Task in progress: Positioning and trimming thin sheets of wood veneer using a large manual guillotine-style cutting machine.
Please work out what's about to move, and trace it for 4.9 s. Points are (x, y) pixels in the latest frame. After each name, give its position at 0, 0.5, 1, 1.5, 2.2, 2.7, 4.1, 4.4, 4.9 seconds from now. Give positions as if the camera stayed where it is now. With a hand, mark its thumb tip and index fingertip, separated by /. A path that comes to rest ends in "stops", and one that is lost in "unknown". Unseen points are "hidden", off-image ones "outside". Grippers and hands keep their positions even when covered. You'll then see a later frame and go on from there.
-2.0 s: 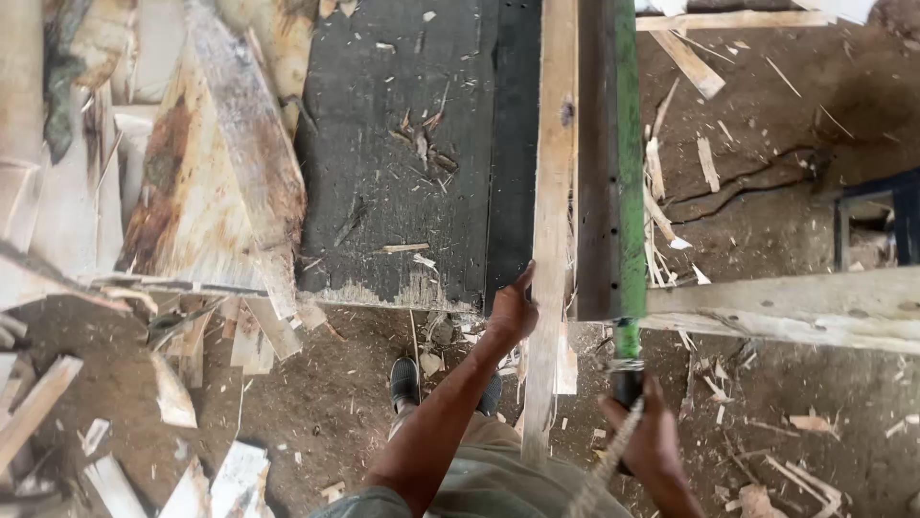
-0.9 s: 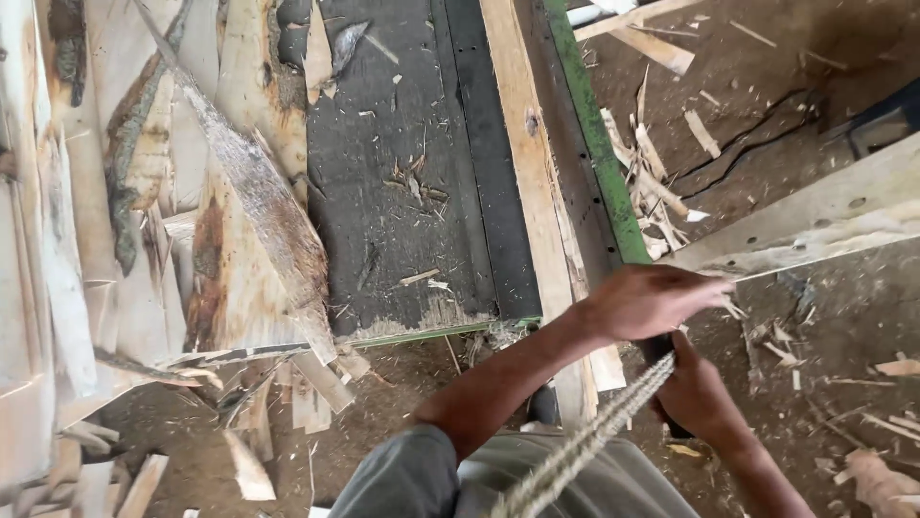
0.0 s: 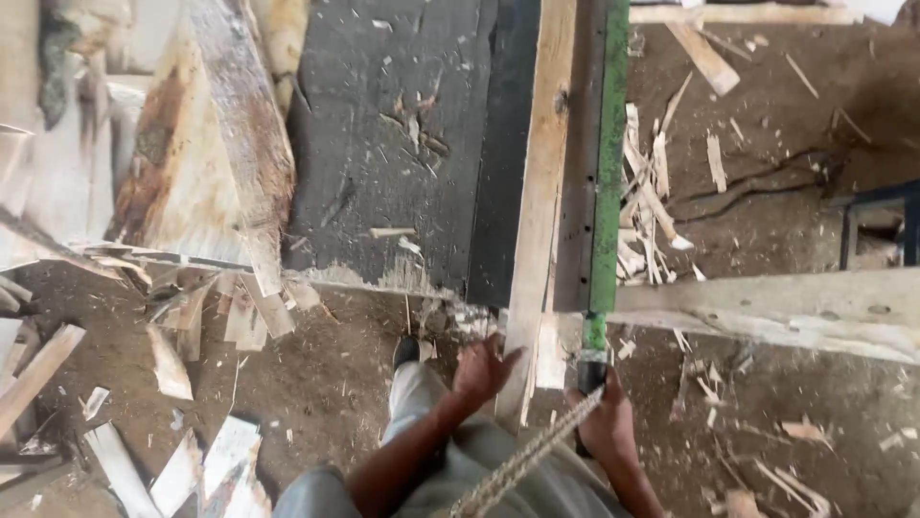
green guillotine blade arm with black handle: (598, 187) (601, 193) (638, 212) (609, 289) stops
long pale veneer strip: (543, 187) (525, 169) (466, 199) (436, 286) (386, 263) (375, 322) (346, 375) (352, 377) (349, 392)
thin veneer sliver: hidden hidden hidden hidden (456, 261) (431, 318) (481, 304) (482, 298) (472, 325)
left hand: (522, 348)/(505, 341) (498, 289)/(499, 286) (392, 348)/(394, 339) (281, 491)/(279, 479) (337, 314)/(326, 328) (312, 398)/(299, 409) (292, 440)/(290, 443) (302, 437)/(307, 433) (297, 443)/(283, 452)
right hand: (572, 392)/(589, 374) (577, 394)/(597, 376) (655, 441)/(617, 386) (429, 319)/(438, 305) (447, 330)/(440, 331) (449, 294)/(465, 279) (448, 326)/(439, 335) (457, 308)/(450, 307) (445, 336)/(440, 350)

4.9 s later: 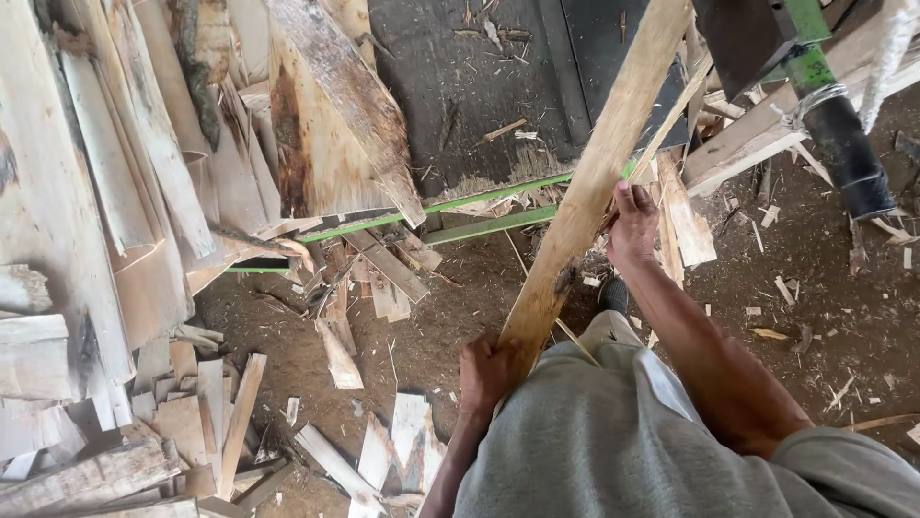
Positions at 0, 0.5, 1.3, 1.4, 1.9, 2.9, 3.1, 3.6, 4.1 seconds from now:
long pale veneer strip: (582, 216) (589, 226) (608, 194) (612, 206) (558, 198) (510, 128) (509, 126) (525, 126) (578, 152)
thin veneer sliver: (647, 155) (662, 148) (649, 173) (652, 180) (601, 150) (585, 78) (602, 87) (588, 105) (633, 116)
left hand: (516, 340)/(504, 356) (512, 360)/(500, 367) (550, 303)/(537, 320) (550, 315)/(535, 331) (519, 318)/(518, 316) (504, 87)/(490, 128) (500, 81)/(499, 114) (522, 93)/(509, 105) (533, 232)/(529, 242)
right hand: (622, 180)/(618, 202) (636, 180)/(628, 189) (639, 202)/(628, 208) (637, 199)/(632, 208) (590, 195)/(601, 197) (569, 115)/(570, 123) (571, 137)/(569, 146) (583, 172)/(577, 192) (617, 146)/(603, 157)

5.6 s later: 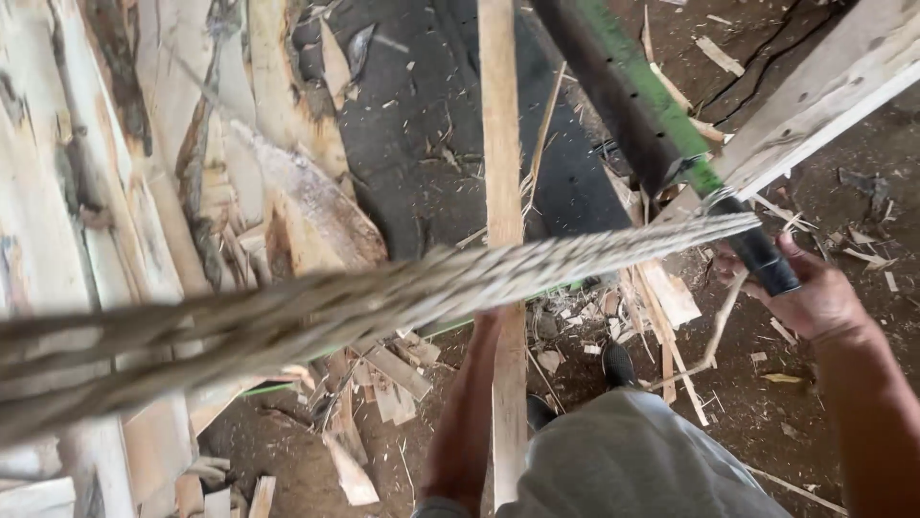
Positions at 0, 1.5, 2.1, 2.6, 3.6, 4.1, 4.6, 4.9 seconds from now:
green guillotine blade arm with black handle: (647, 108) (676, 79) (647, 84) (659, 50) (633, 73) (700, 108) stops
long pale veneer strip: (503, 209) (565, 173) (577, 179) (580, 177) (518, 178) (450, 228) (380, 262) (346, 292)
thin veneer sliver: (719, 324) (742, 319) (742, 319) (742, 319) (742, 319) hidden hidden hidden
left hand: (495, 265)/(502, 263) (561, 158)/(550, 161) (563, 158)/(555, 157) (568, 169)/(561, 169) (539, 235)/(536, 233) (412, 228)/(406, 217) (371, 269)/(335, 264) (396, 290)/(386, 289)
right hand: (786, 231)/(736, 233) (755, 238)/(748, 220) (719, 230)/(715, 209) (804, 196)/(738, 160) (760, 221)/(720, 230) (628, 356)/(618, 339) (616, 289)/(615, 290) (660, 254)/(669, 248)

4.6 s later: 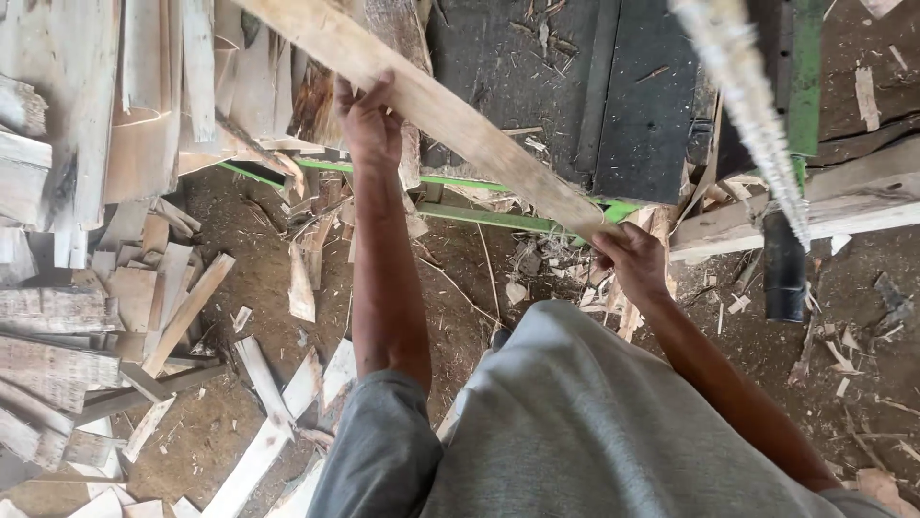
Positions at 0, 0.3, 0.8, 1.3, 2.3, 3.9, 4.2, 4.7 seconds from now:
green guillotine blade arm with black handle: (788, 101) (788, 101) (787, 64) (718, 117) hidden (765, 22) stops
long pale veneer strip: (402, 89) (356, 100) (380, 114) (428, 113) (418, 179) outside hidden hidden
tapered brown veneer piece: (398, 36) (398, 36) (398, 36) (398, 36) (398, 36) (421, 40) (427, 74) (618, 42)
left hand: (387, 78)/(355, 54) (400, 118)/(392, 112) (522, 113)/(505, 111) (548, 122)/(533, 128) (516, 221)/(511, 216) unknown
right hand: (598, 236)/(597, 237) (658, 231)/(670, 230) (739, 256)/(751, 217) (683, 291)/(710, 271) (650, 258)/(646, 244) (473, 195)/(475, 164) (507, 238)/(511, 220) (584, 280)/(598, 247)

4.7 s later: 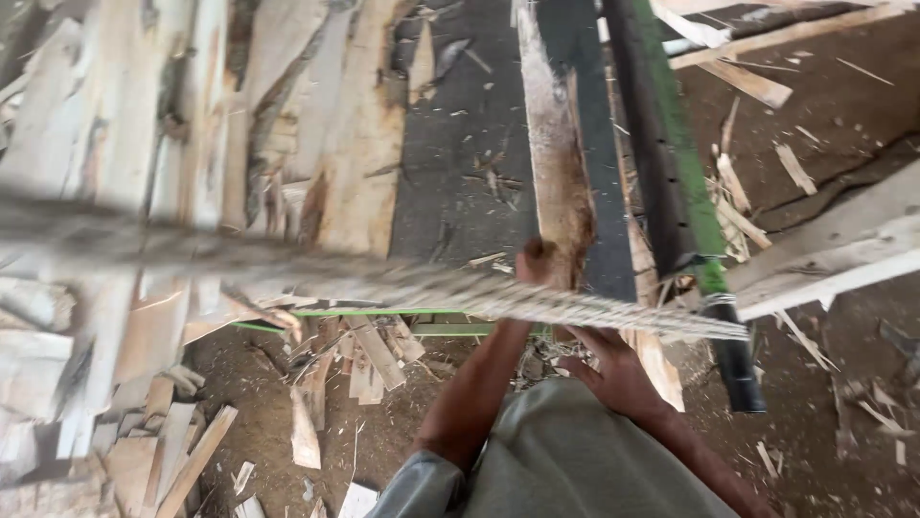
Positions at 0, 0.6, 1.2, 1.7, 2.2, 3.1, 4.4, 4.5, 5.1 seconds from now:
green guillotine blade arm with black handle: (668, 151) (670, 174) (648, 202) (657, 211) (642, 201) (649, 209) (656, 194) (659, 194) (651, 202)
tapered brown veneer piece: (558, 151) (591, 191) (598, 199) (602, 214) (575, 205) (534, 221) (503, 224) (506, 225) (521, 246)
left hand: (553, 249)/(562, 245) (587, 246)/(569, 218) (591, 234)/(578, 200) (591, 247)/(585, 232) (572, 251)/(559, 229) (457, 199)/(477, 200) (518, 217)/(519, 224) (503, 217)/(509, 227) (525, 242)/(528, 244)
right hand: (572, 360)/(578, 327) (709, 353)/(710, 324) (677, 356)/(699, 315) (695, 353)/(693, 338) (678, 367)/(690, 349) (689, 369)/(694, 346) (689, 345)/(702, 325) (689, 349)/(702, 332) (681, 356)/(692, 341)

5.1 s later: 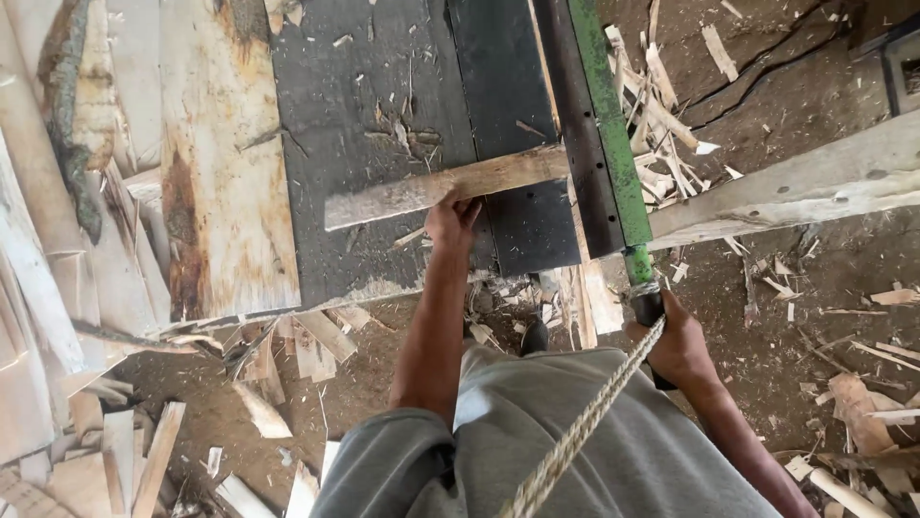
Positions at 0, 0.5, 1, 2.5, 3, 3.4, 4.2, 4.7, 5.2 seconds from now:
green guillotine blade arm with black handle: (601, 144) (648, 147) (589, 156) hidden hidden hidden hidden hidden hidden
tapered brown veneer piece: (448, 186) (466, 179) (430, 184) hidden hidden hidden hidden hidden hidden
left hand: (451, 189)/(455, 189) (475, 185)/(474, 188) (456, 181)/(457, 183) (154, 455)/(135, 453) (86, 451)/(73, 453) (113, 376)/(56, 393) (28, 400)/outside (104, 412)/(57, 402) (167, 373)/(117, 348)
right hand: (632, 326)/(643, 305) (705, 354)/(699, 320) (616, 309)/(620, 287) (451, 321)/(451, 315) (293, 329)/(293, 319) (206, 368)/(208, 356) (149, 389)/(155, 376) (92, 336)/(103, 346) (208, 303)/(209, 302)

